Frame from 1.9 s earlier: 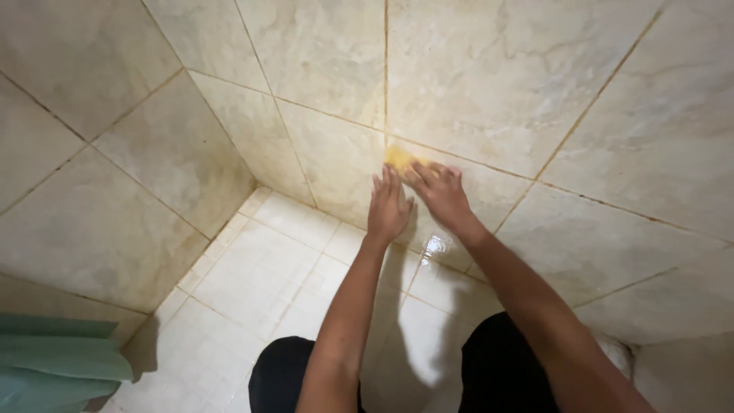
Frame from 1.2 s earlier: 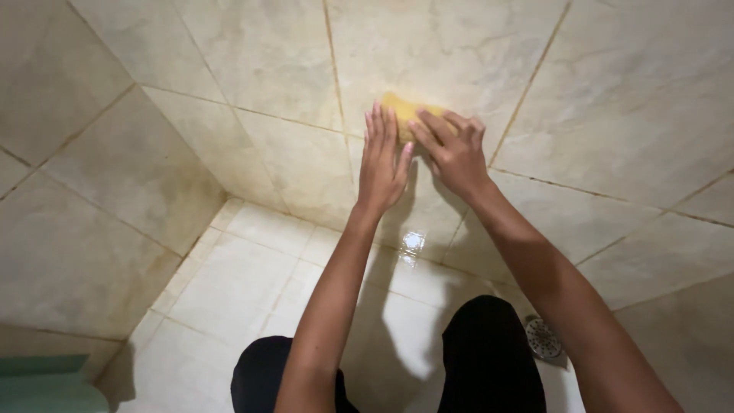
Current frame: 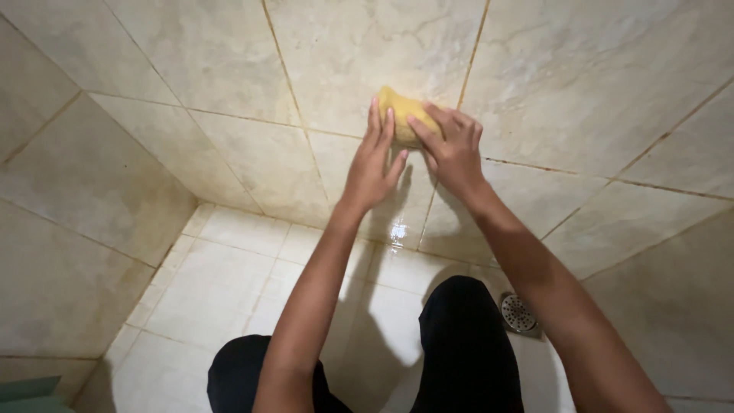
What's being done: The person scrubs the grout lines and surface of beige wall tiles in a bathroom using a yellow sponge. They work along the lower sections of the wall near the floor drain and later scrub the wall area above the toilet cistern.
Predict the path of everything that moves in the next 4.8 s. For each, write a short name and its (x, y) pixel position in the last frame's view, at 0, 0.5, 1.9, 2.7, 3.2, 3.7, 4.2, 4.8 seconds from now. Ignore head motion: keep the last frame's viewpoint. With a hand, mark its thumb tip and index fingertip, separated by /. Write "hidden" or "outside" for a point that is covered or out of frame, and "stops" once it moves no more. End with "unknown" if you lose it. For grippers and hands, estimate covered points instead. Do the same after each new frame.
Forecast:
yellow sponge: (409, 116) (409, 153) (386, 146) (356, 158) (377, 163) (392, 183) (406, 169) (392, 176)
left hand: (405, 152)/(390, 106) (408, 185)/(393, 145) (389, 176)/(367, 138) (362, 183)/(338, 156) (379, 194)/(361, 160) (393, 216)/(379, 181) (403, 202)/(388, 162) (393, 206)/(375, 172)
right hand: (418, 143)/(409, 119) (420, 175)/(412, 158) (395, 167)/(385, 149) (371, 182)/(356, 166) (395, 178)/(381, 167) (407, 203)/(395, 191) (422, 184)/(411, 171) (414, 191)/(394, 179)

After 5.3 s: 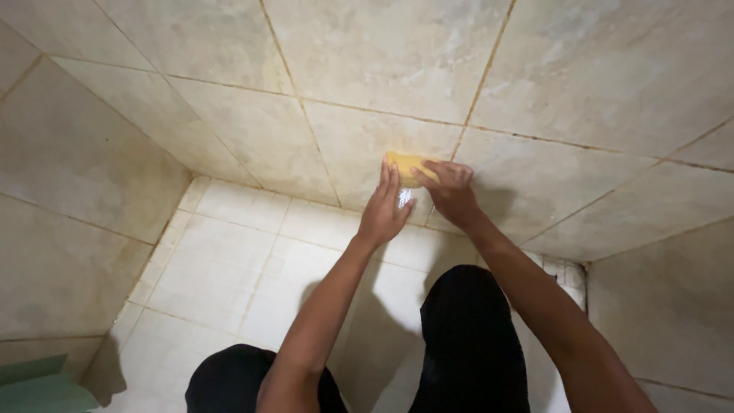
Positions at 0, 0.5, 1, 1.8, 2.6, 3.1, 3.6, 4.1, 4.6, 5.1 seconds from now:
yellow sponge: (409, 169) (398, 177) (394, 180) (383, 158) (345, 141) (357, 128) (352, 127) (363, 151) (356, 80) (374, 19)
left hand: (413, 199)/(393, 162) (406, 206)/(385, 177) (402, 203)/(376, 174) (388, 185)/(364, 153) (356, 168)/(325, 138) (370, 162)/(335, 126) (369, 160)/(334, 127) (380, 189)/(346, 151) (374, 134)/(328, 84) (388, 76)/(341, 13)
right hand: (430, 183)/(413, 171) (420, 195)/(402, 182) (415, 195)/(396, 182) (399, 175)/(387, 163) (364, 162)/(348, 145) (380, 144)/(363, 133) (375, 146)/(356, 130) (382, 163)/(368, 152) (386, 107)/(363, 85) (398, 51)/(378, 24)

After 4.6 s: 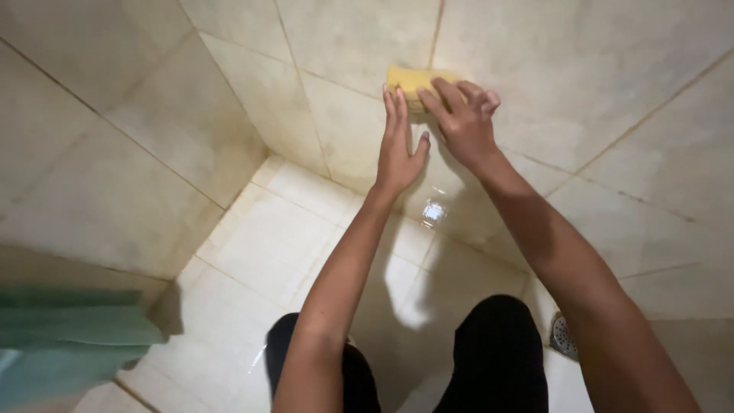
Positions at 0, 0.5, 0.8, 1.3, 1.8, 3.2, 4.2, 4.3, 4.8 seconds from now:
yellow sponge: (419, 87) (444, 39) (456, 16) outside outside (407, 29) (537, 36) (544, 41) (595, 74)
left hand: (426, 135)/(396, 87) (447, 86)/(420, 30) (456, 63)/(431, 4) outside (423, 31)/outside (406, 60)/(394, 20) (514, 78)/(521, 27) (519, 81)/(529, 30) (563, 96)/(569, 44)
right hand: (439, 114)/(424, 92) (459, 68)/(447, 43) (470, 44)/(459, 18) outside (446, 12)/outside (429, 51)/(416, 34) (546, 58)/(556, 27) (555, 62)/(565, 32) (606, 98)/(624, 65)

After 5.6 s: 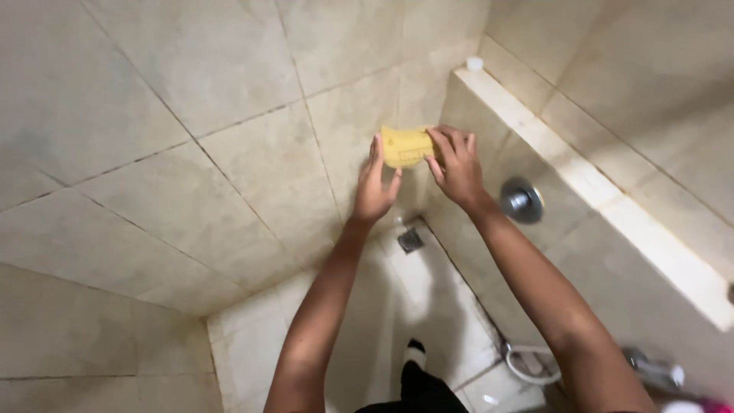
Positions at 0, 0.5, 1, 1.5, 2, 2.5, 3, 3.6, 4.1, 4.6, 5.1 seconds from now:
yellow sponge: (411, 146) (508, 163) (668, 197) outside outside outside outside outside outside outside outside
left hand: (398, 172)/(375, 134) (487, 190)/(473, 147) (631, 221)/(629, 172) outside outside outside outside outside outside outside outside
right hand: (428, 159)/(429, 130) (523, 179)/(533, 149) (682, 218)/(708, 188) outside outside outside outside outside outside outside outside

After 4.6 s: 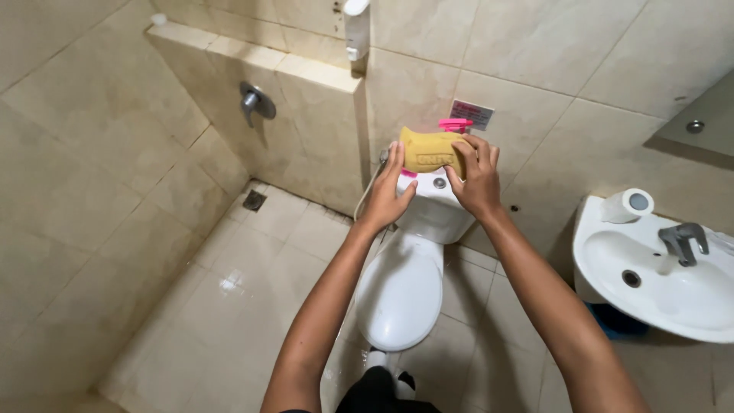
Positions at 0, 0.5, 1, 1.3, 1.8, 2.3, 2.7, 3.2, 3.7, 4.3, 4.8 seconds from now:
yellow sponge: (434, 150) (469, 77) outside outside outside outside outside outside outside outside outside
left hand: (415, 183)/(400, 140) (451, 111)/(442, 62) (455, 30)/outside (447, 26)/outside (440, 22)/outside (440, 22)/outside (444, 25)/outside (445, 26)/outside (456, 25)/outside (463, 18)/outside (464, 26)/outside
right hand: (447, 168)/(455, 142) (479, 100)/(494, 68) (484, 15)/outside (479, 7)/outside (474, 4)/outside outside (474, 1)/outside (477, 0)/outside outside outside (499, 0)/outside

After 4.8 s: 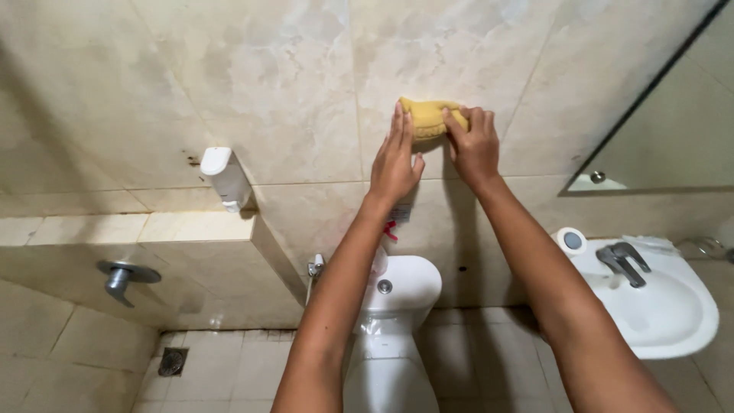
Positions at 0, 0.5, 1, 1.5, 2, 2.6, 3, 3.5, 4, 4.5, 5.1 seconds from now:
yellow sponge: (432, 118) (440, 121) (465, 126) (473, 135) (478, 135) (472, 140) (452, 131) (450, 166) (429, 156) (417, 168) (402, 175)
left hand: (419, 157)/(406, 109) (427, 161)/(411, 111) (448, 161)/(438, 116) (460, 170)/(445, 125) (464, 166)/(456, 127) (461, 172)/(443, 132) (442, 161)/(428, 123) (443, 194)/(423, 158) (423, 182)/(402, 148) (413, 196)/(387, 162) (397, 201)/(374, 168)
right hand: (449, 133)/(443, 110) (458, 136)/(455, 112) (482, 141)/(479, 116) (488, 146)/(486, 124) (494, 150)/(493, 126) (489, 155)/(489, 130) (470, 149)/(465, 122) (464, 180)/(460, 158) (446, 173)/(441, 149) (433, 179)/(426, 157) (421, 188)/(411, 166)

